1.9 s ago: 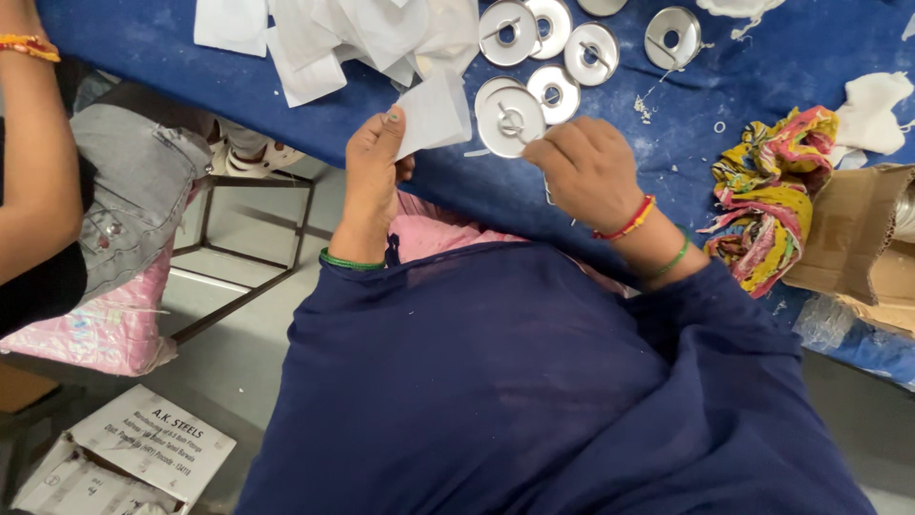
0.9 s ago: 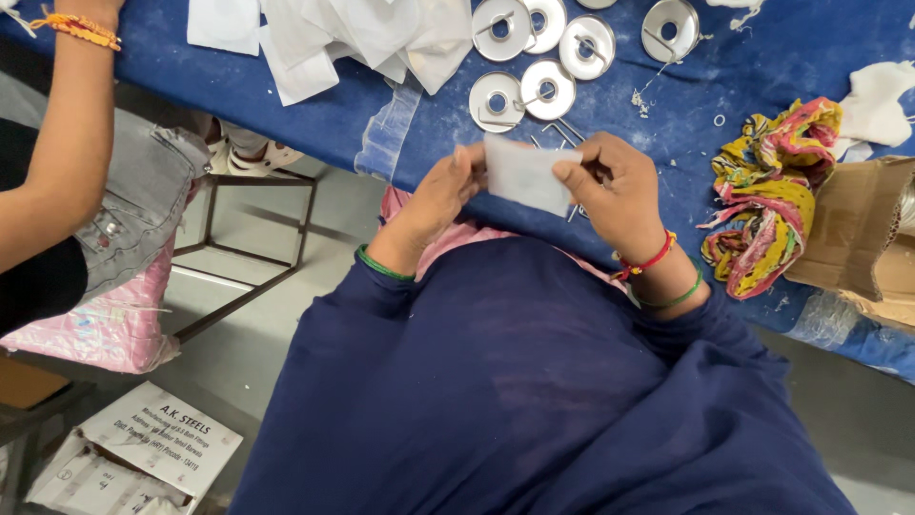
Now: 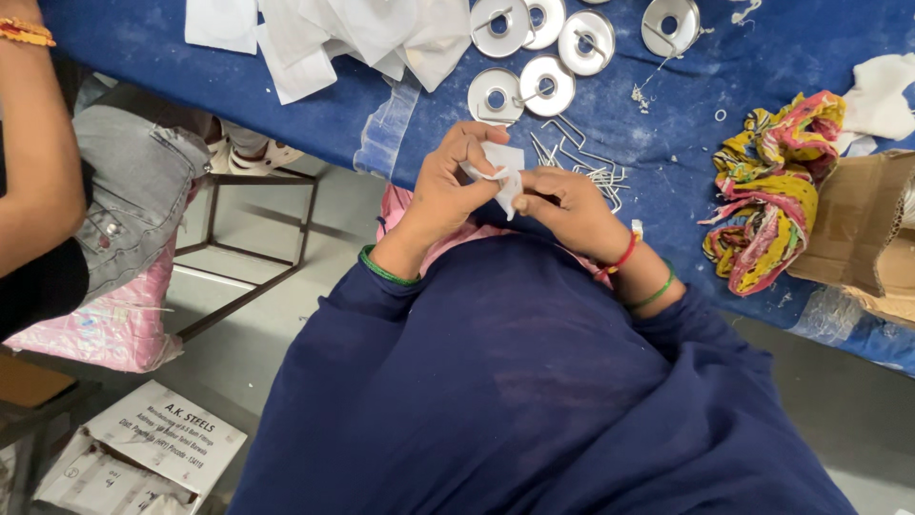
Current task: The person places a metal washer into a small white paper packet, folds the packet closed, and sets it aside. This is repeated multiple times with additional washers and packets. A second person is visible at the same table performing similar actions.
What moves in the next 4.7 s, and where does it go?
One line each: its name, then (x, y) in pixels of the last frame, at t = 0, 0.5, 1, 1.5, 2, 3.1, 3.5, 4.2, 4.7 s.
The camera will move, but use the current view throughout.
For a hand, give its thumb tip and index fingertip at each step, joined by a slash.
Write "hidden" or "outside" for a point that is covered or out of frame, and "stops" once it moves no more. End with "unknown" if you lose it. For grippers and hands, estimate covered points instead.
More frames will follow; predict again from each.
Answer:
white paper packet: (499, 172) (527, 154) (524, 139) (505, 159) (377, 98) stops
white paper packet: hidden hidden hidden hidden hidden hidden outside (475, 142) (482, 155)
left hand: (498, 184)/(486, 176) (492, 170)/(501, 152) (504, 179)/(517, 161) (501, 170)/(508, 147) (338, 75)/(301, 42) (501, 159)/(501, 146) (501, 155)/(500, 142) (480, 124)/(494, 112) (475, 119)/(492, 130)
right hand: (519, 204)/(505, 186) (532, 189)/(547, 185) (559, 172)/(544, 135) (548, 162)/(545, 148) (573, 146)/(574, 141) outside (624, 54)/(633, 18) (528, 180)/(529, 174) (504, 158)/(507, 147)

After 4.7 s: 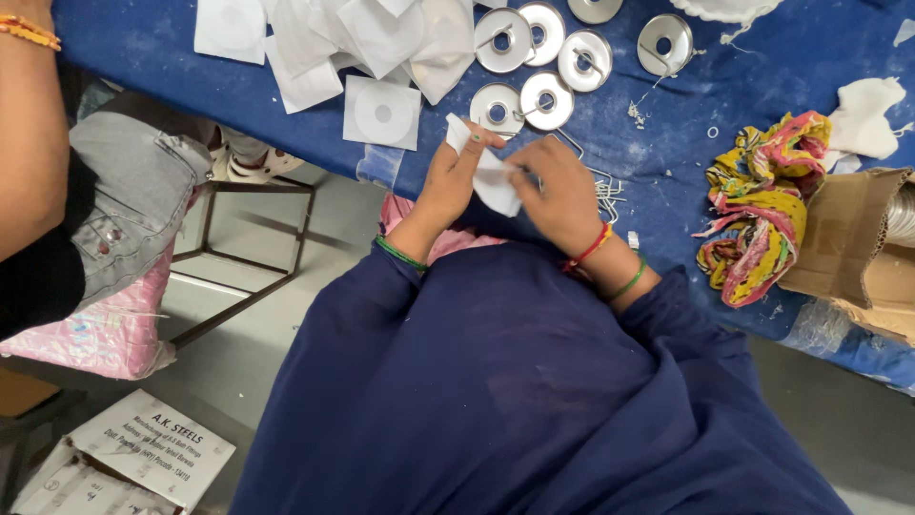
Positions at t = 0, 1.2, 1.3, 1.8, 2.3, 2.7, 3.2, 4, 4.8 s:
white paper packet: (486, 169) (491, 178) (509, 170) (521, 163) (501, 145) (490, 124) (500, 128) (505, 138) (542, 153)
shiny metal washer: (546, 100) (546, 100) (546, 100) (546, 100) (546, 100) (559, 119) (605, 116) hidden hidden
left hand: (481, 135)/(496, 146) (441, 137)/(493, 119) (474, 162)/(498, 125) (494, 156)/(496, 147) (460, 132)/(485, 135) (464, 129)/(467, 112) (473, 131)/(475, 126) (492, 144)/(487, 127) (522, 194)/(523, 149)
right hand: (508, 172)/(511, 163) (525, 215)/(512, 213) (538, 202)/(525, 203) (534, 180)/(530, 174) (575, 107)/(589, 113) (583, 115)/(594, 120) (635, 111)/(641, 119) (559, 124)/(565, 123) (554, 157)/(542, 168)

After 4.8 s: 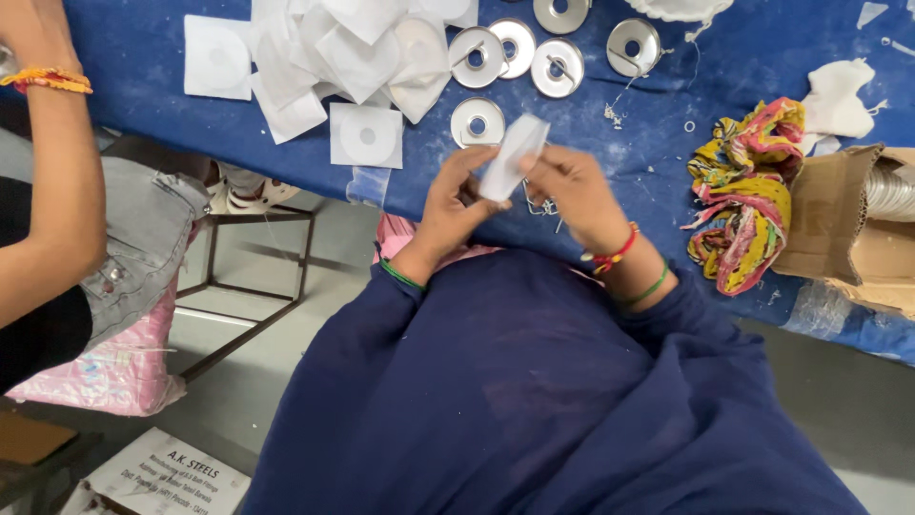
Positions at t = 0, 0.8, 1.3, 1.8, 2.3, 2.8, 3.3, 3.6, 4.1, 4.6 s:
white paper packet: (512, 157) (475, 173) (481, 173) (497, 167) (502, 160) (481, 160) (491, 178) (477, 177) (378, 140) (378, 140)
left hand: (498, 199)/(493, 156) (476, 194)/(481, 184) (476, 194)/(478, 180) (488, 192)/(494, 182) (498, 194)/(484, 185) (459, 175)/(459, 164) (448, 197)/(433, 143) (446, 183)/(444, 169) (454, 189)/(449, 174) (504, 201)/(511, 184)
right hand: (524, 161)/(514, 172) (506, 200)/(489, 171) (509, 192)/(504, 184) (517, 186)/(527, 178) (533, 179)/(506, 157) (512, 198)/(494, 175) (531, 170)/(528, 165) (524, 171)/(526, 157) (622, 65)/(641, 26) (594, 11)/outside

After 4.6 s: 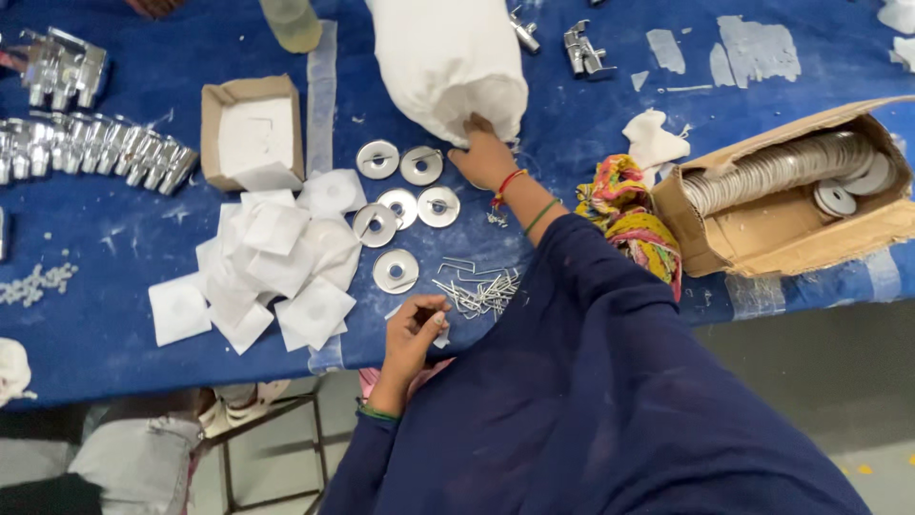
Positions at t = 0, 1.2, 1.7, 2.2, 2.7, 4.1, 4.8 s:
white paper packet: hidden (445, 298) (454, 300) (458, 299) (449, 284) (399, 300) (409, 291)
shiny metal washer: (395, 270) (395, 270) (395, 270) (395, 270) (395, 270) (395, 270) (449, 234)
left hand: (441, 316)/(442, 299) (443, 314)/(449, 305) (443, 314)/(448, 300) (441, 310)/(437, 312) (431, 304)/(420, 303) (366, 303)/(387, 287) (385, 297)/(393, 286)
right hand: (454, 154)/(469, 122) (466, 316)/(467, 264) (468, 282)/(466, 286) (472, 280)/(473, 280) (457, 287)/(452, 278) (422, 261)/(429, 251) (471, 218)/(479, 217)

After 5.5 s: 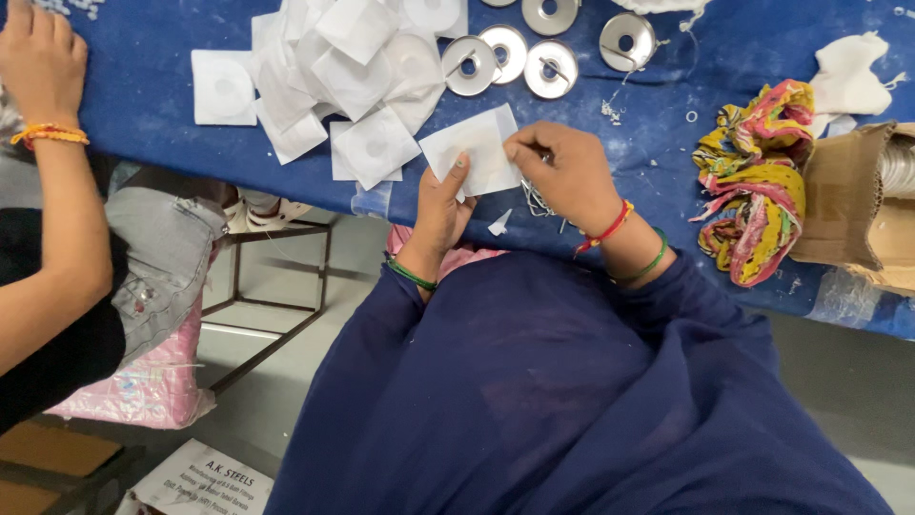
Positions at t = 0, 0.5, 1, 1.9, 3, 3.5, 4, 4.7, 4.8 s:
white paper packet: (473, 152) (553, 110) (520, 154) (516, 173) (511, 164) (519, 155) (498, 160) (367, 103) (367, 103)
left hand: (461, 155)/(472, 142) (496, 173)/(478, 128) (490, 171)/(494, 153) (503, 187)/(486, 180) (499, 184)/(497, 179) (513, 197)/(505, 178) (484, 182)/(495, 163) (302, 132)/(253, 119) (312, 138)/(270, 123)
right hand: (515, 145)/(517, 138) (556, 113)/(551, 125) (575, 119)/(556, 118) (523, 193)/(518, 185) (524, 192)/(542, 182) (532, 180)/(523, 155) (526, 191)/(511, 177) (543, 144)/(544, 133) (552, 138)/(553, 127)

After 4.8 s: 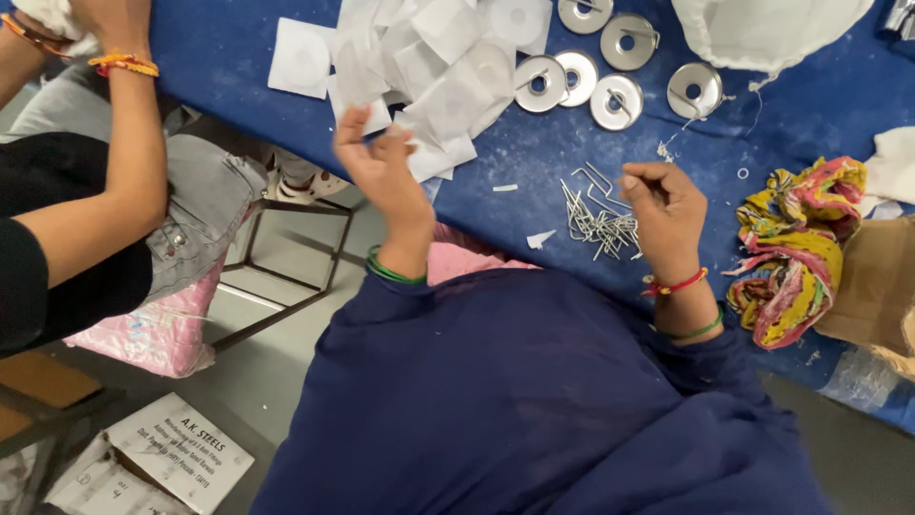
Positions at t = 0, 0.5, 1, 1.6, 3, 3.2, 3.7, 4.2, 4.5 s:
white paper packet: hidden hidden hidden (549, 191) (559, 195) (573, 201) (561, 198) (558, 168) (563, 174)
shiny metal washer: (616, 103) (616, 103) (616, 103) (616, 103) (616, 103) (616, 103) (618, 115) (642, 145) (610, 165)
left hand: (404, 132)/(369, 110) (558, 217)/(565, 208) (559, 218)/(566, 212) (545, 205)/(547, 208) (556, 210)/(555, 190) (554, 212)/(552, 208) (538, 195)/(547, 196) (539, 180)/(538, 188) (546, 185)/(544, 188)
right hand: (629, 182)/(631, 172) (704, 99)/(731, 62) (668, 70)/(711, 26) (589, 228)/(581, 227) (596, 201)/(595, 196) (607, 191)/(604, 197) (642, 110)/(652, 100) (678, 137)/(683, 139) (645, 152)/(649, 156)

